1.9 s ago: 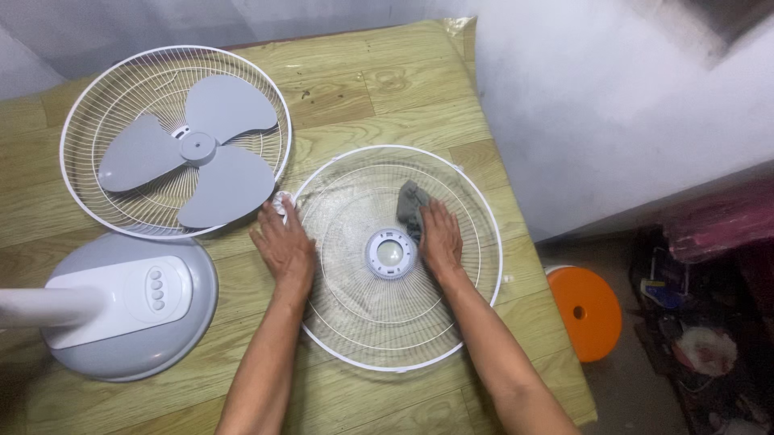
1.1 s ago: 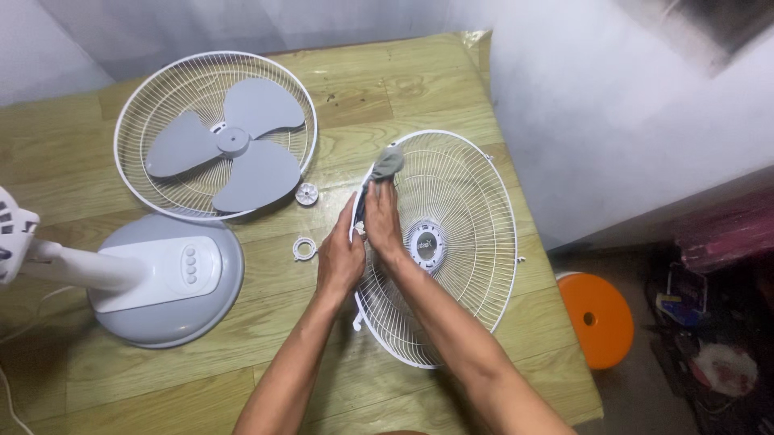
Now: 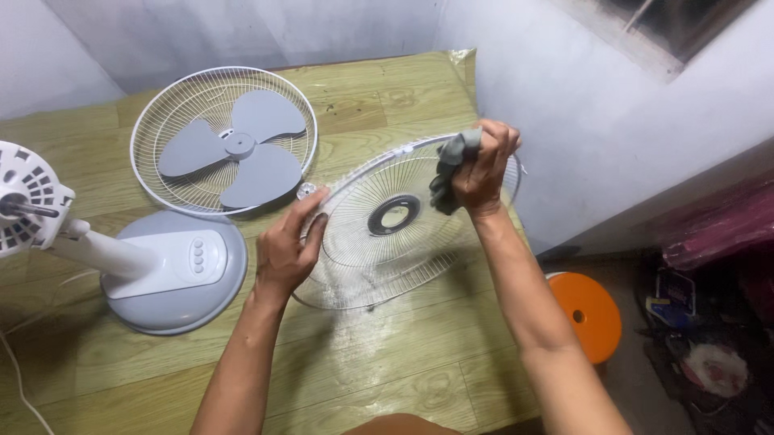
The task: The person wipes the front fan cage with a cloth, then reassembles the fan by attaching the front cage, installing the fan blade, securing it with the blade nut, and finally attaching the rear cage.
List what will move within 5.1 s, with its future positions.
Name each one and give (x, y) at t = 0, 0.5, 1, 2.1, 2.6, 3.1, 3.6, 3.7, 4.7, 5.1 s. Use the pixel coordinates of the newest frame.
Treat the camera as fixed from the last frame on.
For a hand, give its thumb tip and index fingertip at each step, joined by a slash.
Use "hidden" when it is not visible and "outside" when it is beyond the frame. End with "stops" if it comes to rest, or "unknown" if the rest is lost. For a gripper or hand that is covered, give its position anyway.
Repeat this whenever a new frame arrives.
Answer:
white wire front fan cage with gray hub: (397, 217) (387, 232) (405, 260) (399, 249) (392, 238) (412, 241) (395, 243) stops
gray-green cloth: (452, 172) (421, 189) (421, 197) (408, 192) (376, 265) (379, 189) (345, 290) (367, 274) (370, 202) (371, 172)
left hand: (325, 217)/(323, 189) (375, 171)/(366, 170) (362, 224)/(352, 198) (342, 222)/(343, 191) (322, 205)/(324, 199) (353, 218)/(360, 210) (325, 214)/(321, 203) (321, 218)/(314, 205) (319, 230)/(312, 207) (323, 238)/(315, 212)
right hand: (457, 143)/(467, 136) (416, 165)/(432, 159) (427, 166)/(431, 160) (415, 172)/(425, 144) (379, 244)/(383, 250) (361, 186)/(403, 161) (358, 295)/(344, 291) (386, 266)/(368, 254) (395, 208)/(418, 189) (360, 189)/(375, 162)

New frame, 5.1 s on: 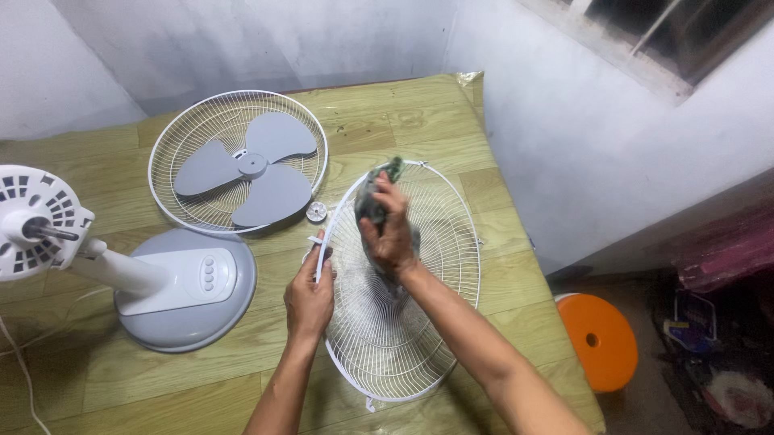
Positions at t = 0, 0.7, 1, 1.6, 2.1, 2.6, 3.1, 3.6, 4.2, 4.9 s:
white wire front fan cage with gray hub: (397, 278) (393, 283) (401, 290) (385, 291) (384, 308) (416, 316) (387, 238) (403, 274) (416, 265) (419, 258)
gray-green cloth: (376, 202) (441, 261) (410, 200) (435, 284) (351, 330) (393, 280) (507, 220) (468, 253) (424, 257) (430, 235)
left hand: (328, 268)/(320, 242) (317, 270)/(315, 237) (340, 273)/(337, 245) (311, 286)/(306, 250) (332, 282)/(299, 227) (361, 306)/(331, 301) (298, 229)/(313, 245) (342, 278)/(311, 278) (400, 269)/(384, 247) (400, 268)/(387, 245)
right hand: (365, 219)/(380, 193) (457, 256)/(459, 224) (378, 234)/(380, 204) (439, 298)/(436, 274) (352, 320)/(336, 296) (398, 306)/(385, 271) (528, 204)/(509, 188) (463, 255)/(462, 249) (409, 275)/(412, 248) (419, 237)/(433, 227)

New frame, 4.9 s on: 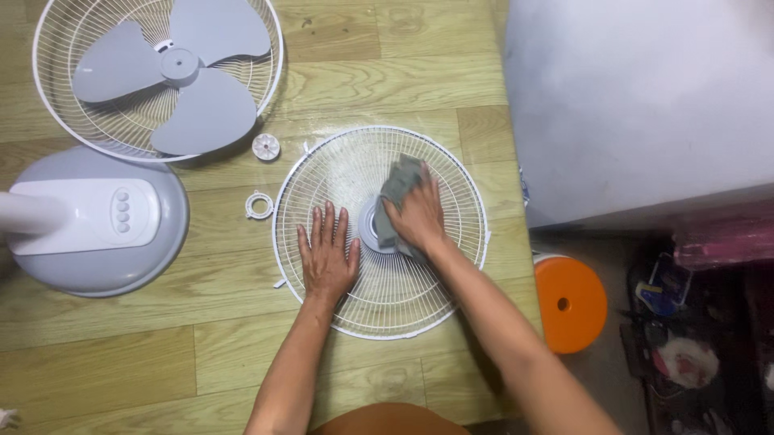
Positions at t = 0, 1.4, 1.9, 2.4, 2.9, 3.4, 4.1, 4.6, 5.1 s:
white wire front fan cage with gray hub: (381, 231) (382, 228) (384, 227) (385, 229) (387, 231) (392, 229) (397, 239) (387, 233) (388, 220)
gray-green cloth: (400, 199) (414, 206) (446, 173) (474, 207) (404, 180) (357, 185) (358, 222) (389, 189) (360, 276)
left hand: (356, 241)/(343, 210) (360, 240)/(346, 208) (360, 239)/(346, 207) (359, 241)/(345, 208) (360, 241)/(346, 210) (341, 235)/(305, 211) (336, 300)/(292, 227) (325, 295)/(287, 217) (316, 291)/(291, 211)
right hand: (386, 202)/(407, 188) (397, 211)/(398, 188) (434, 170)/(444, 159) (466, 218)/(478, 202) (392, 163)/(396, 148) (300, 197)/(299, 182) (305, 221)/(305, 192) (386, 168)/(406, 155) (329, 291)/(320, 268)

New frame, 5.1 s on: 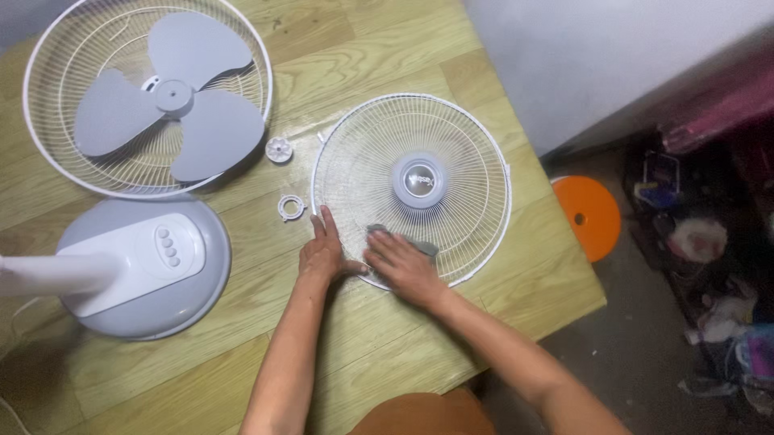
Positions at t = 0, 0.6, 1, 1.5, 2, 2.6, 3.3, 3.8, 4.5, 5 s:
white wire front fan cage with gray hub: (412, 190) (414, 191) (417, 170) (425, 175) (426, 173) (425, 170) (427, 173) (427, 173) (430, 175) (431, 183)
gray-green cloth: (405, 247) (421, 231) (468, 188) (430, 260) (473, 144) (448, 175) (460, 111) (435, 110) (395, 95) (443, 157)
left hand: (365, 274)/(319, 207) (367, 276)/(320, 205) (370, 267)/(331, 200) (409, 195)/(370, 176) (407, 199)/(385, 173) (405, 199)/(384, 171) (405, 200)/(385, 173) (406, 199)/(385, 171) (408, 201)/(386, 173) (409, 204)/(384, 178)
right hand: (380, 268)/(366, 250) (386, 237)/(381, 219) (458, 187)/(462, 173) (429, 289)/(431, 264) (453, 149)/(481, 124) (450, 192)/(452, 173) (457, 116)/(455, 103) (429, 126)/(429, 113) (391, 99)/(392, 94) (434, 180)/(433, 160)

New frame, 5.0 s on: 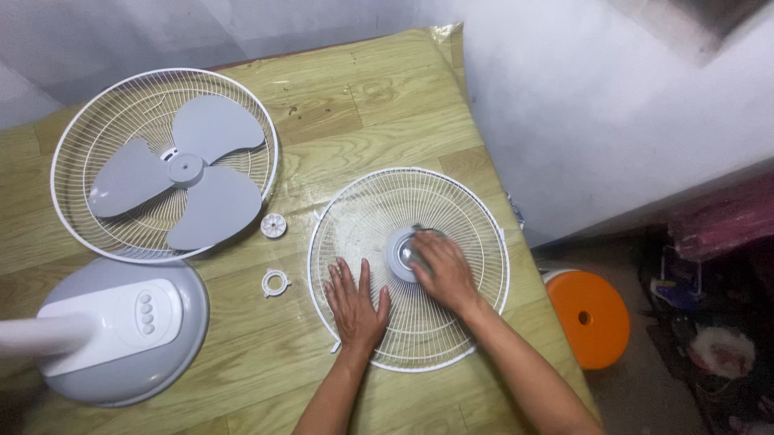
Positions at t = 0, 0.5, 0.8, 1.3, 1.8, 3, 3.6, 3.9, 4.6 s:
white wire front fan cage with gray hub: (409, 267) (411, 272) (413, 272) (407, 266) (421, 297) (489, 358) (433, 323) (429, 332) (425, 332)
gray-green cloth: (423, 242) (385, 262) (440, 293) (467, 281) (427, 321) (519, 196) (394, 399) (449, 326) (465, 373)
left hand: (385, 288)/(362, 259) (365, 295)/(365, 268) (341, 300)/(333, 278) (299, 269)/(319, 278) (341, 286)/(360, 294) (429, 391)/(432, 394) (315, 340)/(374, 312) (366, 336)/(376, 329) (397, 352)/(356, 336)
right hand: (412, 265)/(413, 244) (380, 280)/(379, 263) (446, 291)/(446, 274) (472, 276)/(471, 267) (440, 297)/(438, 274) (569, 142)/(548, 132) (404, 415)/(389, 405) (477, 312)/(479, 245) (510, 273)/(472, 227)

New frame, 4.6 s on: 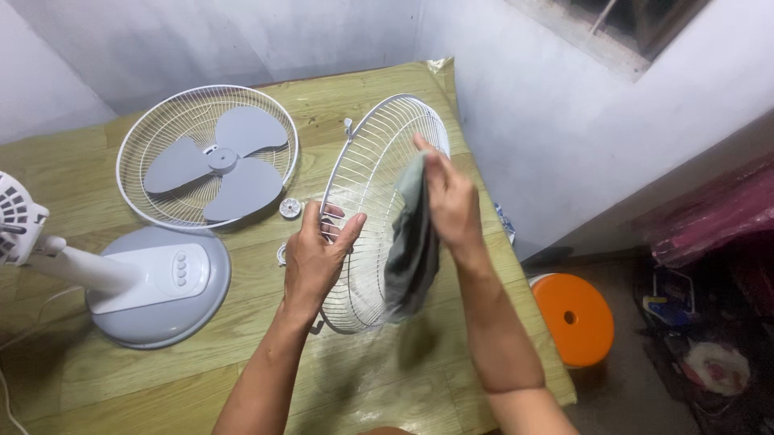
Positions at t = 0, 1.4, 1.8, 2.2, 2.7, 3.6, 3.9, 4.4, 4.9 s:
white wire front fan cage with gray hub: (383, 213) (368, 216) (361, 220) (365, 219) (369, 216) (322, 252) (315, 264) (302, 270) (288, 261)
gray-green cloth: (411, 242) (381, 248) (411, 196) (414, 251) (379, 170) (307, 284) (381, 232) (358, 236) (245, 240)
left hand: (363, 219)/(337, 218) (339, 222)/(319, 229) (334, 221)/(315, 227) (331, 225)/(310, 228) (342, 231)/(317, 233) (238, 244)/(242, 253) (264, 278)/(235, 276) (248, 289)/(205, 283) (239, 284)/(183, 267)
right hand: (432, 158)/(415, 142) (385, 226)/(379, 204) (408, 201)/(413, 190) (412, 253)/(424, 227) (363, 182)/(354, 150) (285, 316)/(272, 288) (363, 237)/(377, 224) (349, 253)/(362, 230) (229, 256)/(231, 227)

